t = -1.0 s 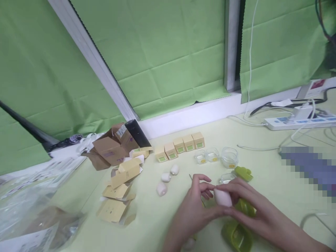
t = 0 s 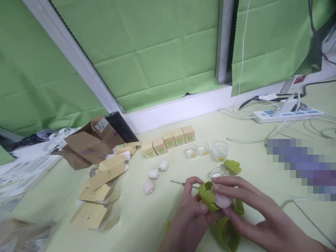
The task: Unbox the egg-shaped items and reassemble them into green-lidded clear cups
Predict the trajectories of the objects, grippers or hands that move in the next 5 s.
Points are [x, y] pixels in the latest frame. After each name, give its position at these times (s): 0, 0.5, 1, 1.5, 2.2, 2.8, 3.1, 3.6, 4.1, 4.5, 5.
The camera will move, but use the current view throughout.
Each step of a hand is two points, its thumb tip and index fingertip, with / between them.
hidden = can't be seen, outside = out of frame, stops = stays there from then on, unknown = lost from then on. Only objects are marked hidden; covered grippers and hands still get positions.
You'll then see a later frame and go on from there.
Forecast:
pale pink egg-shaped item: [223, 200] [227, 206] [227, 209] [234, 229] [181, 179] [197, 198] stops
pale pink egg-shaped item: [149, 187] [149, 187] [149, 187] [149, 187] [149, 187] [148, 187] [172, 179] [244, 171] [231, 193] [225, 208] [232, 222]
green lid with yellow loop: [208, 196] [215, 211] [217, 218] [194, 199] [173, 181] [189, 198] stops
green lid with yellow loop: [228, 235] [228, 235] [228, 235] [228, 235] [228, 235] [228, 235] [228, 235] [231, 240] [215, 200] [216, 215] [215, 214]
left hand: [209, 204]/[202, 185] [210, 196]/[217, 194] [211, 198]/[220, 199] [226, 225]/[220, 208] [189, 188]/[181, 174] [150, 188]/[151, 175] [176, 187]/[175, 176] [227, 238]/[227, 221] [215, 202]/[210, 179] [208, 192]/[217, 199] [227, 234]/[223, 211]
right hand: [230, 207]/[215, 191] [228, 215]/[219, 190] [226, 219]/[213, 197] [233, 231]/[215, 228] [234, 187]/[224, 180] [232, 189]/[223, 185] [225, 196]/[215, 183] [242, 171]/[233, 161] [235, 205]/[229, 180] [231, 215]/[211, 197] [229, 228]/[218, 210]

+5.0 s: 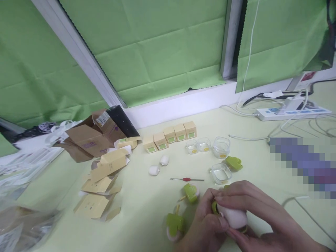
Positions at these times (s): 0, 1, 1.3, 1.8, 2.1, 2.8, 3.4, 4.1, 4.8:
pale pink egg-shaped item: [233, 216] [239, 229] [239, 234] [241, 239] [238, 231] [237, 229] [217, 203] [197, 193] [197, 193]
white egg-shaped item: [153, 170] [153, 170] [153, 170] [153, 170] [153, 170] [153, 170] [153, 170] [158, 172] [196, 170]
green lid with yellow loop: [215, 208] [218, 211] [218, 214] [219, 215] [218, 210] [219, 212] [209, 193] [191, 194] [191, 194]
left hand: [228, 228]/[223, 205] [234, 233]/[221, 211] [232, 244]/[222, 214] [233, 238]/[222, 215] [233, 225]/[221, 210] [228, 234]/[220, 211] [215, 211]/[214, 188] [167, 171]/[165, 166] [242, 199]/[214, 172]
right hand: [229, 222]/[220, 204] [234, 229]/[222, 229] [237, 235]/[235, 242] [238, 239]/[229, 245] [234, 233]/[229, 240] [237, 236]/[227, 238] [233, 220]/[220, 189] [239, 168]/[230, 160] [232, 197]/[218, 179]

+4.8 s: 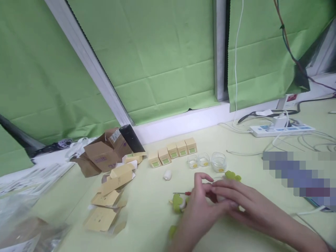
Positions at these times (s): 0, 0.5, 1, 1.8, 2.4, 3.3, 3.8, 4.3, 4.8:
white egg-shaped item: [196, 181] [235, 176] [222, 199] [223, 212] [224, 221] [226, 224] [226, 227] [216, 212] [166, 196]
green lid with yellow loop: [225, 199] [227, 203] [215, 210] [215, 222] [231, 225] [211, 213] [213, 215] [210, 201] [161, 198]
left hand: [233, 205]/[211, 183] [231, 221]/[229, 214] [219, 212]/[224, 197] [219, 214]/[224, 205] [220, 227]/[220, 218] [222, 230]/[223, 211] [224, 237]/[223, 214] [216, 217]/[215, 200] [171, 194]/[167, 190]
right hand: [228, 206]/[213, 188] [236, 177]/[225, 168] [227, 213]/[214, 187] [227, 223]/[208, 202] [228, 228]/[212, 220] [228, 236]/[211, 224] [229, 236]/[210, 227] [232, 220]/[219, 187] [236, 182]/[237, 184]

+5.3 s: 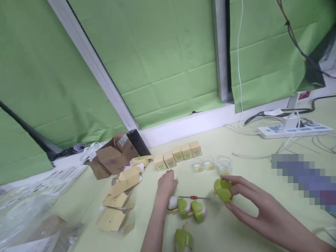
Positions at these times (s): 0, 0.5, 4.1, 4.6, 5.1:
white egg-shaped item: [174, 176] hidden [224, 185] [227, 194] [229, 203]
green lid with yellow loop: [223, 190] [220, 208] [233, 193] [213, 203] [219, 214]
left hand: [177, 180]/[176, 173] [207, 192]/[221, 193] unknown
right hand: [230, 203]/[229, 200] [236, 216]/[220, 185] [229, 205]/[219, 180] [228, 205]/[221, 195] [230, 206]/[235, 212]

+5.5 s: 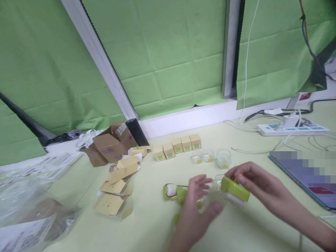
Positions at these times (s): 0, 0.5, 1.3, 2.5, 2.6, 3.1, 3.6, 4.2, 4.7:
pale pink egg-shaped item: hidden hidden [187, 178] [233, 189] [238, 182] [248, 166] hidden hidden hidden
green lid with yellow loop: hidden hidden [194, 179] [234, 180] [238, 173] [246, 159] [225, 191] [208, 173] [209, 170]
green lid with yellow loop: [235, 189] [238, 211] [245, 229] stops
clear plastic cup: [219, 182] [219, 182] [219, 182] hidden hidden [224, 182] [222, 199] [209, 179] [208, 177]
clear plastic cup: [223, 155] [223, 155] [223, 155] [223, 155] [223, 155] [223, 155] [223, 155] [222, 158] [226, 194]
left hand: [221, 203]/[207, 180] [217, 211]/[214, 186] [205, 185]/[197, 172] unknown
right hand: [237, 178]/[235, 183] [242, 213]/[243, 218] [240, 201]/[231, 191] [236, 183]/[234, 173] [240, 173]/[238, 174] [252, 163]/[245, 163] [230, 199]/[221, 189] [223, 162]/[216, 149] [232, 202]/[220, 181]

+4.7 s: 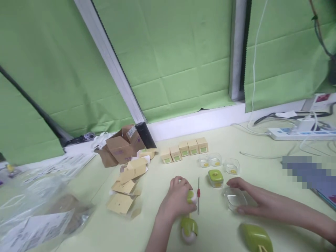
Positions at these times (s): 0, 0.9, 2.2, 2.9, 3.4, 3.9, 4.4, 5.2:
green lid with yellow loop: [190, 197] [237, 189] [226, 193] stops
green lid with yellow loop: [174, 193] [174, 193] [190, 183] [255, 176] [249, 191] [248, 193] [242, 184] [242, 184]
green lid with egg fitted: [189, 229] [189, 229] [189, 229] [189, 229] [189, 229] [188, 226] [188, 223] [248, 172]
clear plastic cup: [235, 199] [234, 199] [226, 200] stops
clear plastic cup: [232, 167] [232, 167] [240, 177] [250, 187] [248, 200] [248, 201] [241, 191] [241, 191]
left hand: [195, 209]/[196, 197] [237, 211]/[220, 179] [191, 190]/[191, 177] [250, 185]/[237, 175] [259, 203]/[233, 167] [248, 209]/[223, 160] [192, 225]/[188, 204] [203, 163]/[198, 156]
right hand: [241, 207]/[228, 185] [239, 201]/[231, 183] [247, 187]/[245, 184] [251, 186]/[241, 177] [252, 205]/[238, 185] [250, 205]/[239, 189] [240, 192]/[234, 163] [249, 168]/[236, 159]

